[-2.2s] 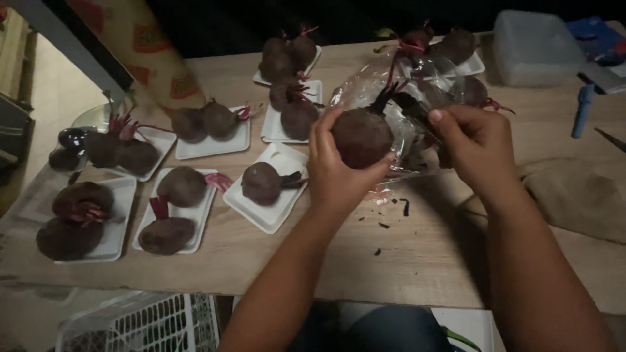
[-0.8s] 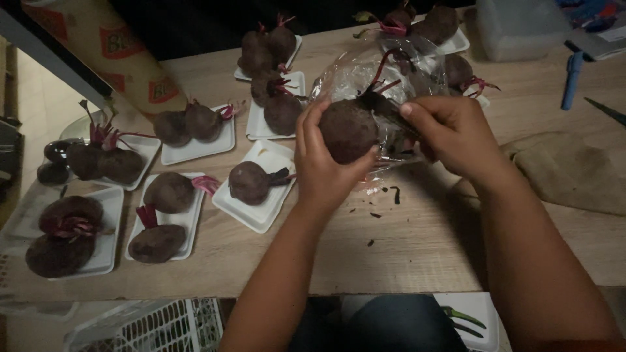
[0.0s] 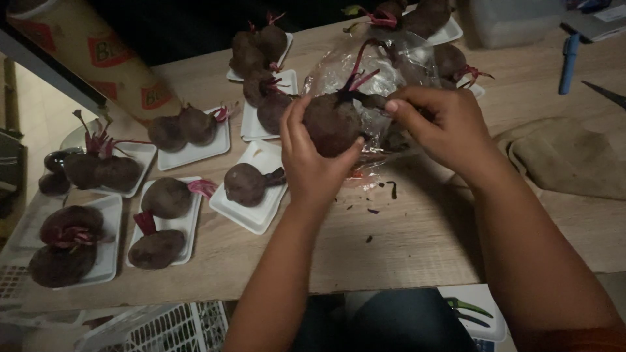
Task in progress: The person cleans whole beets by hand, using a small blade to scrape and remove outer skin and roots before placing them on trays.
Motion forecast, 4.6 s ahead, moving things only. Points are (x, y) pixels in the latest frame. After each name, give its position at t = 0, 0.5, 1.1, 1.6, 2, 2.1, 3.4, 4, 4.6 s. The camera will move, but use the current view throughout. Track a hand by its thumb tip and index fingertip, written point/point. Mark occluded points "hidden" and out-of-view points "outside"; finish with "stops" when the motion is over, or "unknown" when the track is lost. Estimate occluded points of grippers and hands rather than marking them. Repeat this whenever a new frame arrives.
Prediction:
large beet with long pink stems: (333, 123) (336, 125) (328, 120) (321, 119) (320, 125) (322, 126) (322, 125) (340, 129) (340, 131)
left hand: (359, 142)/(308, 98) (354, 141)/(317, 101) (335, 140)/(315, 98) (345, 137)/(295, 96) (360, 146)/(302, 97) (360, 150)/(304, 97) (328, 136)/(313, 107) (338, 139)/(327, 108) (334, 136)/(329, 108)
right hand: (391, 101)/(388, 108) (391, 106)/(385, 127) (384, 105)/(380, 97) (384, 114)/(385, 95) (380, 117)/(376, 99) (380, 116)/(376, 99) (384, 110)/(383, 95) (399, 108)/(398, 100) (389, 108)/(392, 97)

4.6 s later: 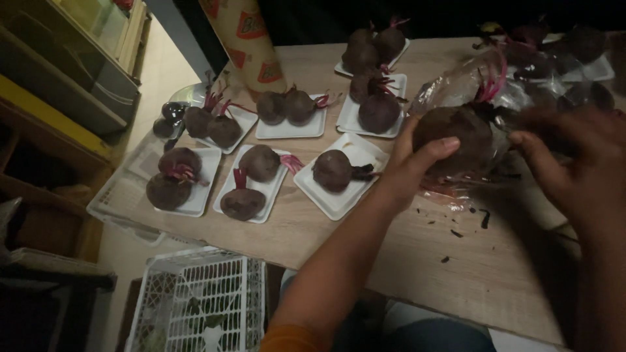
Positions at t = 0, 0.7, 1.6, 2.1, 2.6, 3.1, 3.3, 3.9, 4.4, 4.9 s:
small utility knife: (509, 119) (508, 124) (515, 121) (543, 104) (534, 105) (525, 109) stops
left hand: (450, 142)/(444, 115) (437, 142)/(438, 111) (445, 139)/(448, 119) (420, 125)/(437, 114) (459, 152)/(445, 113) (464, 155)/(451, 113) (461, 150)/(442, 113) (483, 168)/(441, 103) (485, 164)/(442, 102) (479, 165)/(437, 101)
right hand: (514, 130)/(520, 119) (517, 131)/(520, 122) (511, 130)/(517, 116) (555, 109)/(556, 110) (533, 115)/(554, 102) (522, 120)/(548, 99) (533, 121)/(544, 108) (541, 115)/(534, 115) (543, 113)/(531, 121) (539, 115)/(535, 117)

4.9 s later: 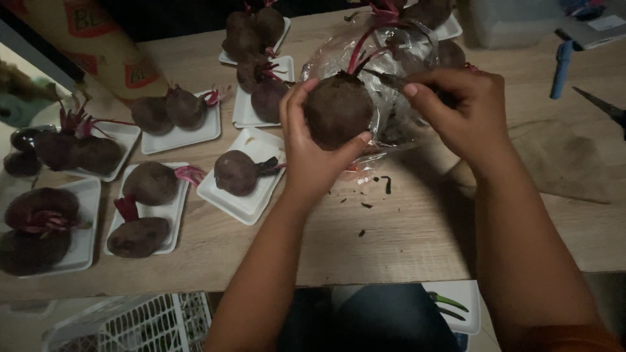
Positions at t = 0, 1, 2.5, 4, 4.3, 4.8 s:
large beet with long pink stems: (338, 110) (337, 111) (337, 112) (333, 117) (329, 117) (323, 119)
small utility knife: (397, 82) (402, 86) (383, 93) (393, 105) (389, 106) (379, 112)
left hand: (369, 140)/(315, 83) (360, 140)/(317, 82) (354, 137)/(319, 88) (372, 147)/(311, 91) (364, 137)/(303, 90) (353, 128)/(298, 99)
right hand: (408, 82)/(406, 85) (414, 89)/(413, 96) (395, 90)/(387, 94) (396, 113)/(394, 97) (392, 115)/(390, 97) (381, 120)/(380, 104)

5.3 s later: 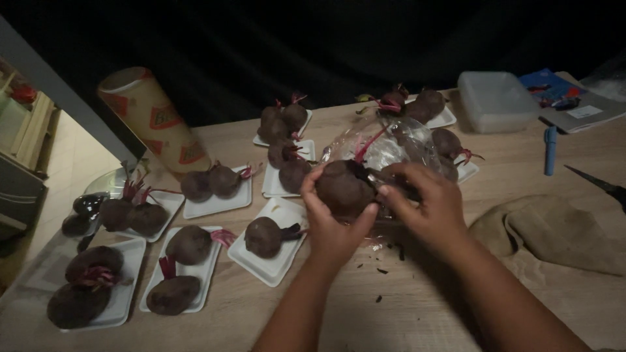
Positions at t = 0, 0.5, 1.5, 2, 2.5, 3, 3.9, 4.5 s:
large beet with long pink stems: (345, 188) (343, 186) (337, 188) (347, 187) (350, 191) (349, 191) (354, 196) (358, 202)
small utility knife: (382, 179) (392, 176) (391, 170) (392, 175) (386, 189) (383, 187) (389, 188) (395, 190)
left hand: (380, 209)/(327, 178) (373, 207)/(321, 166) (359, 212)/(320, 168) (382, 217)/(327, 167) (385, 217)/(334, 166) (377, 216)/(329, 170) (384, 223)/(340, 171) (377, 235)/(355, 174)
right hand: (382, 190)/(385, 173) (394, 185)/(393, 169) (397, 181)/(401, 166) (396, 183)/(390, 165) (385, 194)/(379, 176) (382, 197)/(379, 178) (390, 194)/(384, 177) (392, 198)/(387, 178)

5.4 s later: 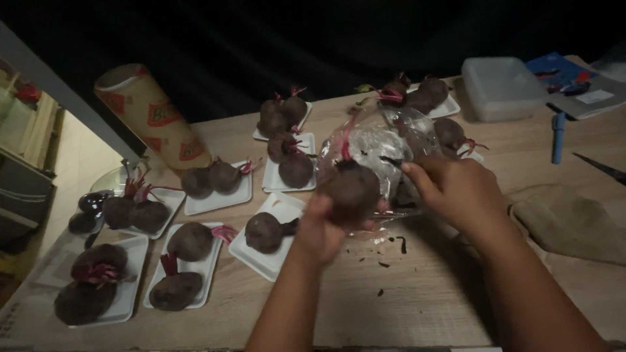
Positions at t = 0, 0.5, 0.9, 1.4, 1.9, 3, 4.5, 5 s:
small utility knife: (400, 163) (392, 177) (392, 178) (392, 178) (394, 177) (393, 175) (392, 174) (387, 174)
left hand: (327, 194)/(351, 170) (353, 208)/(336, 166) (372, 212)/(344, 165) (362, 207)/(342, 162) (373, 216)/(348, 166) (372, 215)/(349, 166) (376, 205)/(338, 165) (373, 201)/(336, 165)
right hand: (407, 168)/(415, 180) (395, 188)/(399, 168) (393, 183)/(397, 169) (393, 185)/(396, 173) (390, 184)/(396, 169) (396, 181)/(395, 174) (395, 179)/(397, 174) (393, 183)/(393, 179)

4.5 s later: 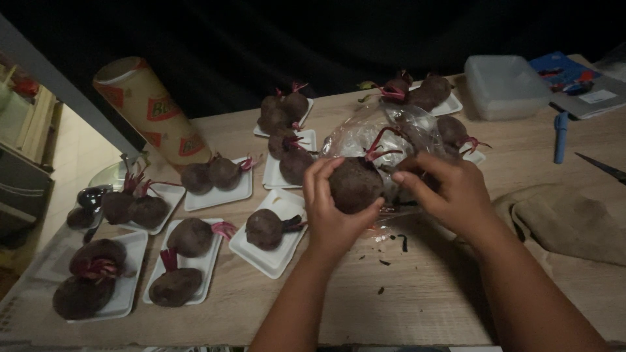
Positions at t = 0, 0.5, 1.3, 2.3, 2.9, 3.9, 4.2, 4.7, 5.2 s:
large beet with long pink stems: (356, 185) (353, 184) (355, 193) (353, 181) (349, 174) (356, 179) stops
small utility knife: (395, 171) (391, 172) (398, 167) (407, 157) (405, 153) (393, 166) stops
left hand: (379, 202)/(341, 162) (376, 198)/(339, 162) (326, 177)/(351, 174) (314, 172)/(348, 162) (314, 169)/(363, 164) (390, 206)/(339, 153) (394, 207)/(344, 153) (389, 210)/(340, 156) (375, 209)/(333, 158)
right hand: (399, 176)/(400, 172) (397, 181)/(397, 176) (400, 170)/(398, 167) (409, 162)/(410, 155) (413, 158)/(412, 155) (399, 173)/(400, 168) (400, 171)/(401, 169) (401, 168)/(400, 164) (402, 173)/(400, 170)

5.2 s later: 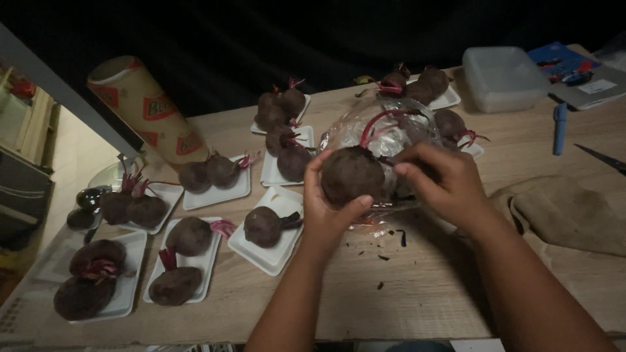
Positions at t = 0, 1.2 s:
large beet with long pink stems: (352, 176) (335, 176)
small utility knife: (391, 161) (405, 146)
left hand: (372, 206)/(329, 154) (302, 176)/(337, 163)
right hand: (399, 168)/(397, 166) (415, 151)/(414, 151)

